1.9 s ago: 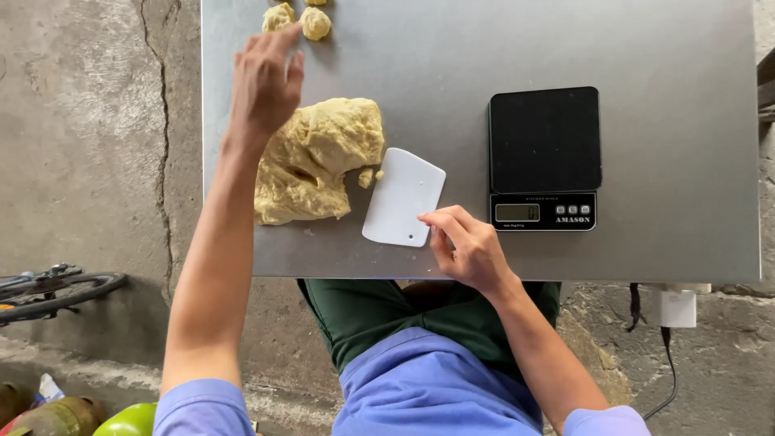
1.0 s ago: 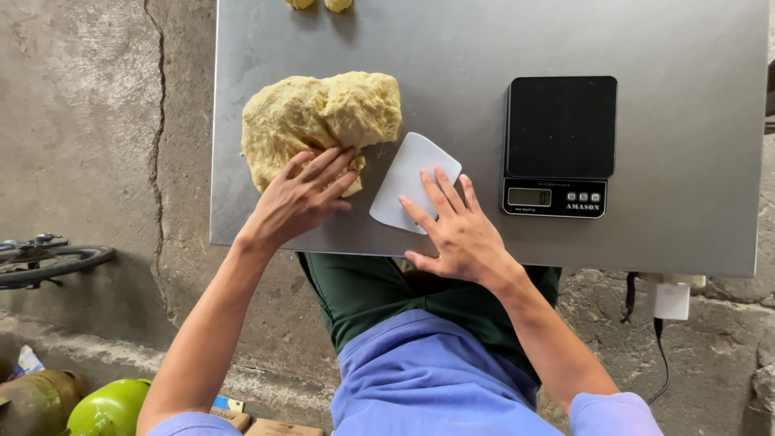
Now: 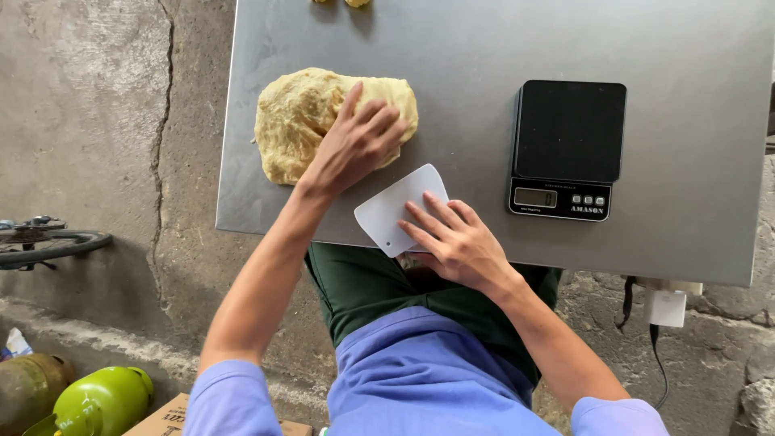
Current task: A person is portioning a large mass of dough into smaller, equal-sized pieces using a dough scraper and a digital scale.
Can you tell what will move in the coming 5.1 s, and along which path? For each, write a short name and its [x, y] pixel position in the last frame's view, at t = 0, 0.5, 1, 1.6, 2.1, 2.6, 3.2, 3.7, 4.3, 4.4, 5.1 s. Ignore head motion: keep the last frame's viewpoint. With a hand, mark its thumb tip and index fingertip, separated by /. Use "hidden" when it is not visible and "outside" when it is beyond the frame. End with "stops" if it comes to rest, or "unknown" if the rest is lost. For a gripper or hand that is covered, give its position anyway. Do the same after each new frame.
white plastic dough scraper: [403, 211] [400, 213] [424, 236] [501, 94] [504, 91] [503, 97] [500, 94] [505, 96] [498, 106] [502, 107] [527, 111]
left hand: [394, 135]/[403, 123] [386, 108]/[383, 75] [357, 110]/[351, 74] [437, 109]/[406, 67] [377, 93]/[337, 61] [376, 123]/[372, 87] [387, 141]/[329, 103] [391, 135]/[331, 110] [347, 117]/[334, 119] [313, 85]/[321, 87] [300, 89]/[300, 80]
right hand: [410, 250]/[402, 222] [409, 257]/[380, 210] [419, 246]/[413, 222] [488, 102]/[515, 92] [495, 97]/[517, 93] [491, 100]/[512, 100] [490, 96]/[510, 98] [496, 98]/[518, 96] [488, 105]/[513, 98] [492, 106]/[517, 99] [518, 108]/[542, 104]

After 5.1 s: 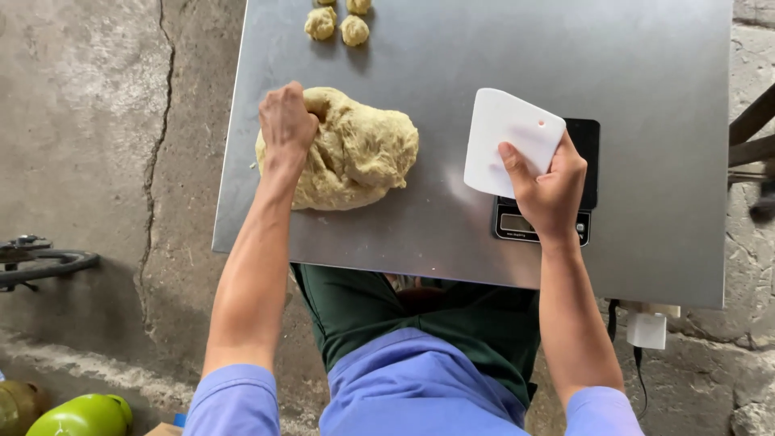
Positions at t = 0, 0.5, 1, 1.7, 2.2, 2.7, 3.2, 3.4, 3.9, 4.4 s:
white plastic dough scraper: [511, 143] [524, 141] [508, 137] [502, 143] [525, 144] [534, 142] [507, 134] [494, 129] [464, 117] [471, 112]
left hand: [299, 115]/[299, 107] [296, 125]/[301, 117] [345, 192]/[313, 129] [309, 147]/[309, 111] [344, 121]/[326, 86] [304, 83]/[293, 39] [319, 101]/[304, 62] [372, 177]/[381, 123] [405, 140]/[370, 90] [390, 162]/[397, 126]
right hand: [503, 140]/[525, 137] [518, 138]/[538, 134] [500, 134]/[521, 130] [496, 146]/[515, 126] [518, 146]/[540, 128] [531, 144]/[552, 127] [507, 136]/[515, 119] [498, 125]/[521, 139] [462, 119]/[475, 112] [473, 111]/[491, 112]

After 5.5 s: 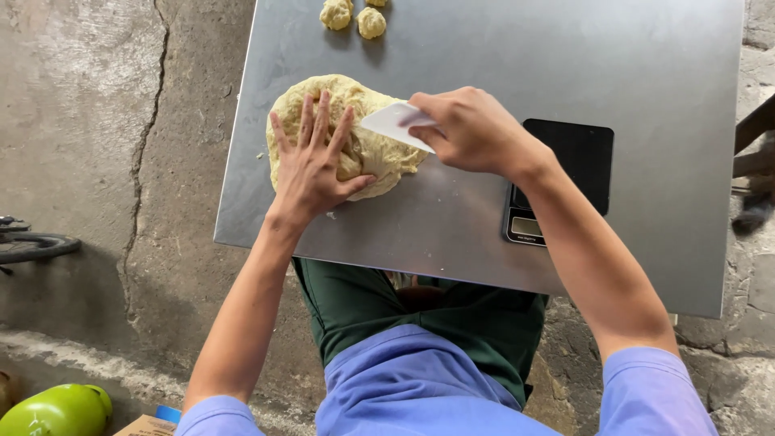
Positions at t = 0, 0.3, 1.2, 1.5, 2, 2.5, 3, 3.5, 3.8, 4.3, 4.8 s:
white plastic dough scraper: [403, 126] [378, 130] [353, 132] [345, 135] [339, 135] [334, 139] hidden hidden hidden hidden hidden
left hand: [377, 179]/[352, 106] [373, 181]/[340, 108] [371, 184]/[335, 111] [370, 183]/[332, 111] [370, 183]/[329, 112] [313, 72]/[295, 42] [386, 81]/[379, 120] [384, 78]/[347, 113] [370, 85]/[372, 121] [369, 83]/[346, 123] [401, 94]/[365, 118]
right hand: [410, 127]/[420, 123] [391, 134]/[396, 129] [368, 140]/[363, 124] [361, 143]/[354, 127] [358, 146]/[347, 129] [367, 145]/[344, 136] [359, 144]/[353, 143] [372, 135]/[356, 139] [367, 139]/[354, 143] [367, 129]/[356, 135] [390, 139]/[384, 147]

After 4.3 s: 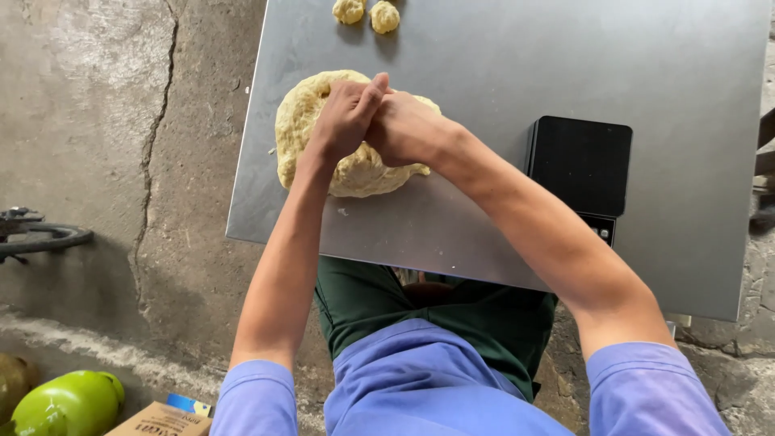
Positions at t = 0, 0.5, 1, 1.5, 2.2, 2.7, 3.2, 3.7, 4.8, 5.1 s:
white plastic dough scraper: hidden hidden hidden [411, 132] [410, 124] [410, 123] [410, 122] [409, 123] [459, 138] [444, 147]
left hand: [384, 77]/[359, 118] [416, 89]/[379, 113] [465, 90]/[424, 114] [407, 186]/[404, 150] [397, 190]/[397, 172] [433, 186]/[427, 159] [440, 182]/[441, 159] [401, 185]/[420, 173] [393, 186]/[393, 166] [393, 188]/[394, 167]
right hand: [380, 124]/[369, 130] [403, 134]/[396, 142] [445, 145]/[442, 153] [427, 137]/[426, 133] [422, 127]/[427, 121] [424, 126]/[429, 119] [424, 124]/[430, 117] [424, 125]/[432, 117] [455, 125]/[475, 121] [435, 139]/[447, 124]

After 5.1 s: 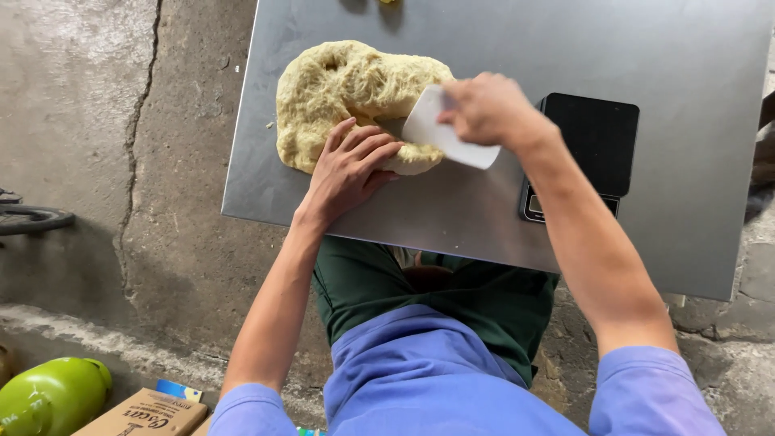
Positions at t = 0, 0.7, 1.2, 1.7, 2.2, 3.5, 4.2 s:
white plastic dough scraper: [449, 127] [560, 96] [488, 154] [477, 154] [448, 160] [429, 163] [421, 152]
left hand: [397, 167]/[399, 146] [397, 166]/[384, 115] [415, 166]/[414, 148] [416, 176]/[419, 140] [415, 170]/[417, 154] [415, 177]/[417, 161] [411, 175]/[407, 162]
right hand: [441, 118]/[452, 104] [573, 71]/[586, 78] [494, 138]/[499, 134] [486, 136]/[485, 128] [457, 146]/[455, 130] [434, 153]/[440, 135] [425, 144]/[429, 127]

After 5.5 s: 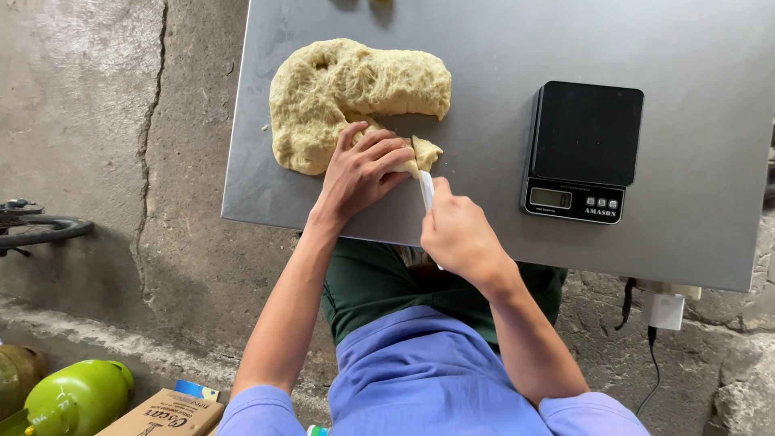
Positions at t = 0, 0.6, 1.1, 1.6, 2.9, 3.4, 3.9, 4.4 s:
white plastic dough scraper: [429, 200] [481, 211] [452, 199] stops
small wedge of dough: [426, 153] [426, 153] [426, 153] [422, 151] [571, 117] stops
right hand: [436, 214]/[432, 196] [490, 206]/[493, 185] [460, 199]/[493, 169] [426, 175]/[427, 138] [572, 127]/[575, 108] [559, 141]/[587, 110] [569, 127]/[570, 122] [428, 204]/[425, 202]

